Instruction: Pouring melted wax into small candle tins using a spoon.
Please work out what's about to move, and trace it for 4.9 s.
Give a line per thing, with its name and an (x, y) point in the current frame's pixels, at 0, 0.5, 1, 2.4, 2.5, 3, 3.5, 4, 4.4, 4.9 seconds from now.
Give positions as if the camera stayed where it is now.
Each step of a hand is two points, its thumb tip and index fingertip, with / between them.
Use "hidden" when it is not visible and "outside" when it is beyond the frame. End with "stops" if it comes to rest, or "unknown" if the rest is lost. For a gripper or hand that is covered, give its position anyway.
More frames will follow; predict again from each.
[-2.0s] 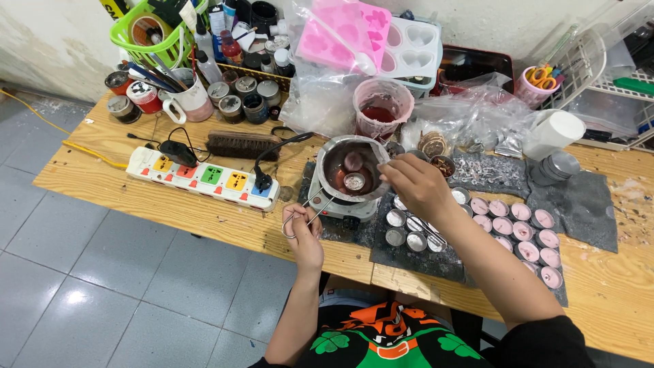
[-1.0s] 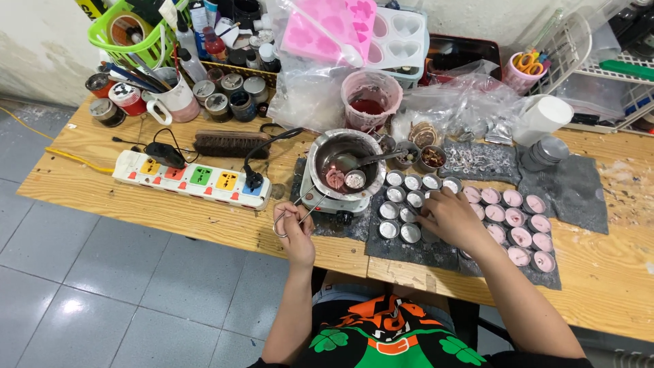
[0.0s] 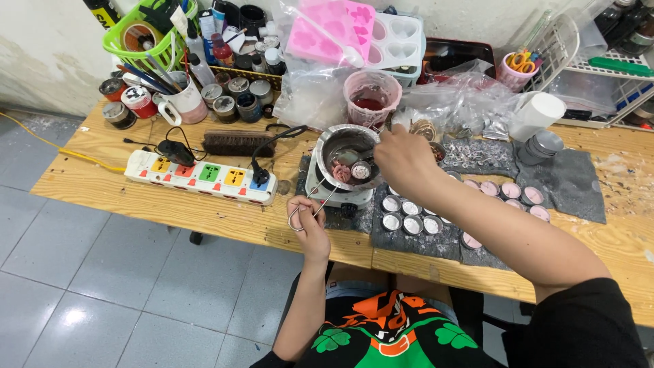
metal tweezers: (411, 158) (383, 165) (407, 177) hidden hidden (492, 220) (486, 220) (508, 182) (513, 172) (435, 199)
small empty silver candle tin: (360, 171) (363, 168) (374, 169) (452, 232) stops
right hand: (390, 163)/(392, 160) (399, 176)/(403, 174) (415, 185)/(418, 179) (490, 227)/(486, 228) (490, 225)/(486, 226) (493, 222)/(504, 222) (485, 225)/(495, 226) (507, 185)/(514, 185) (509, 177)/(514, 176) (435, 202)/(441, 201)

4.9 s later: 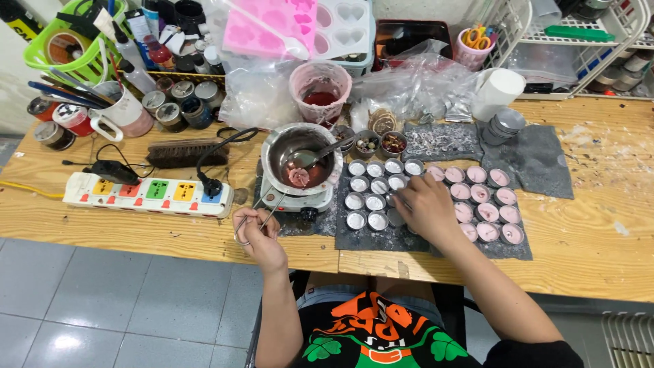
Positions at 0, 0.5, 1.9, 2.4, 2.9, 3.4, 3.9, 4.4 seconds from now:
right hand: (393, 199)/(400, 196) (344, 149)/(337, 147) (326, 158)/(319, 151) (346, 140)/(343, 145) (356, 130)/(347, 132) (334, 158)/(330, 152) (354, 135)/(347, 142) (336, 154)/(334, 151)

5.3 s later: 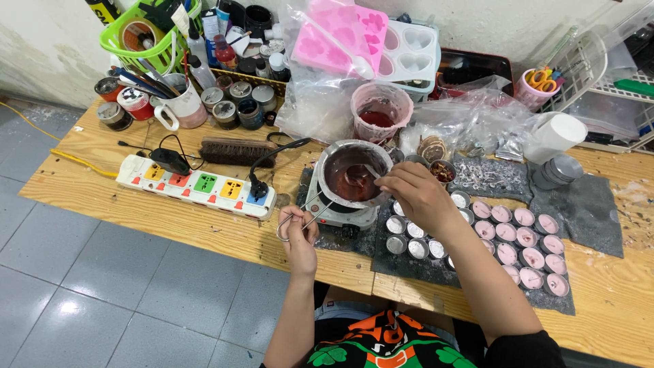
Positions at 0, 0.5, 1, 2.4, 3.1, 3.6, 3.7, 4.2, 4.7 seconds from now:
metal spoon: (372, 173) (381, 166) (373, 167) (382, 169) (392, 165) (386, 178) (388, 182) (377, 182) (382, 164)
right hand: (383, 191)/(379, 182) (394, 157)/(392, 159) (384, 175)/(383, 170) (391, 178)/(388, 171) (428, 155)/(415, 158) (397, 184)/(395, 178) (399, 185)/(396, 181) (397, 168)/(391, 171) (396, 170)/(391, 166)

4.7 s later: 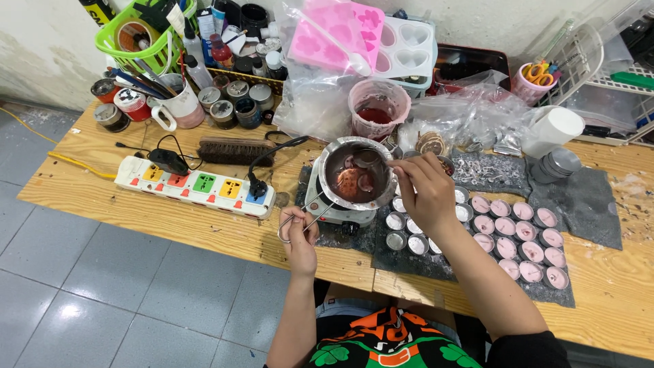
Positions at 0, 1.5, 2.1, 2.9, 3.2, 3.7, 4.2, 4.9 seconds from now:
metal spoon: (381, 162) (382, 195) (393, 187) (399, 209) (402, 211) (410, 202) (389, 185) (389, 185)
left hand: (298, 215)/(304, 218) (299, 217)/(304, 218) (302, 218)/(307, 218) (304, 220)/(308, 219) (304, 220)/(308, 220) (306, 220)/(310, 220) (310, 230)/(314, 233) (386, 248)/(375, 242)
right hand: (396, 167)/(390, 163) (411, 208)/(405, 205) (436, 177)/(417, 181) (432, 223)/(424, 217) (434, 225)/(426, 217) (445, 217)/(439, 213) (434, 183)/(436, 175) (451, 215)/(453, 207)

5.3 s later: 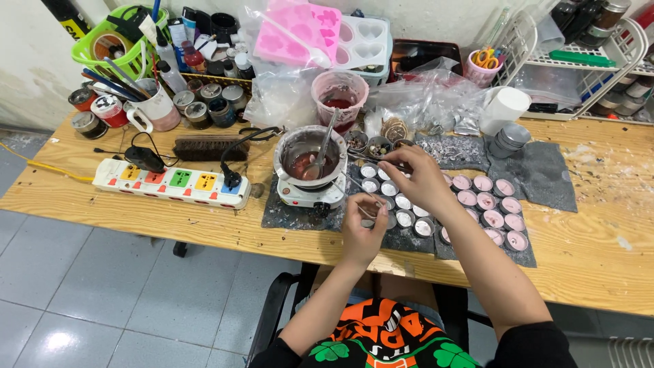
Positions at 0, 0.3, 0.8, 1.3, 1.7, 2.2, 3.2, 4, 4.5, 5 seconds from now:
metal melting pot with wire handle: (310, 156) (313, 157) (311, 158) (314, 157) (313, 158) (316, 158) (317, 160) (310, 156) (316, 162) (322, 163)
metal tweezers: hidden hidden hidden hidden hidden hidden (482, 165) (468, 135) (358, 129) (356, 157)
pink tealight candle in tin: (447, 181) (447, 181) (447, 181) (447, 181) (447, 181) (447, 181) (447, 181) (406, 142) (330, 154) (329, 167)
left hand: (386, 208)/(375, 202) (396, 201)/(385, 193) (398, 196)/(387, 190) (401, 196)/(390, 189) (401, 194)/(391, 191) (405, 195)/(396, 193) (406, 196)/(403, 188) (331, 217)/(320, 220) (244, 197)/(254, 195) (246, 190)/(255, 190)
right hand: (383, 167)/(387, 161) (378, 158)/(383, 155) (391, 154)/(391, 150) (380, 153)/(382, 153) (467, 148)/(469, 144) (470, 167)/(475, 167) (473, 165)/(480, 159) (458, 131)/(465, 126) (353, 129)/(356, 123) (363, 160)/(365, 155)

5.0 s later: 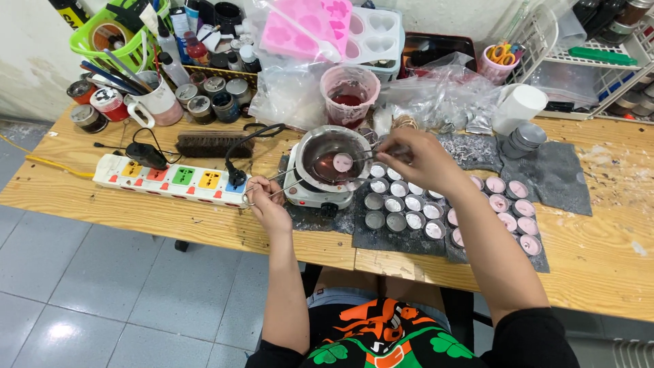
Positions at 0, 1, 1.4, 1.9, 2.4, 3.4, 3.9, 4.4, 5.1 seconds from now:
metal melting pot with wire handle: (334, 158) (340, 160) (341, 166) (332, 159) (320, 150) stops
metal spoon: (353, 181) (354, 180) (363, 167) (354, 133) (336, 125) (330, 140) (335, 146) (339, 148) (343, 144)
metal tweezers: (376, 153) (437, 198) hidden hidden hidden hidden hidden hidden hidden
pink tealight candle in tin: (342, 163) (325, 157) stops
left hand: (256, 185)/(266, 185) (260, 188)/(270, 188) (262, 193)/(273, 194) (254, 186)/(264, 185) (253, 185)/(261, 185) (253, 185)/(260, 184) (248, 184)/(257, 186) (272, 179)/(248, 161) (291, 185)/(272, 179)
right hand: (380, 157)/(383, 151) (362, 191)/(360, 175) (387, 152)/(383, 155) (391, 128)/(381, 129) (355, 138)/(350, 132) (349, 156)/(340, 148) (353, 153)/(348, 146) (353, 157)/(347, 151) (358, 153)/(354, 150)

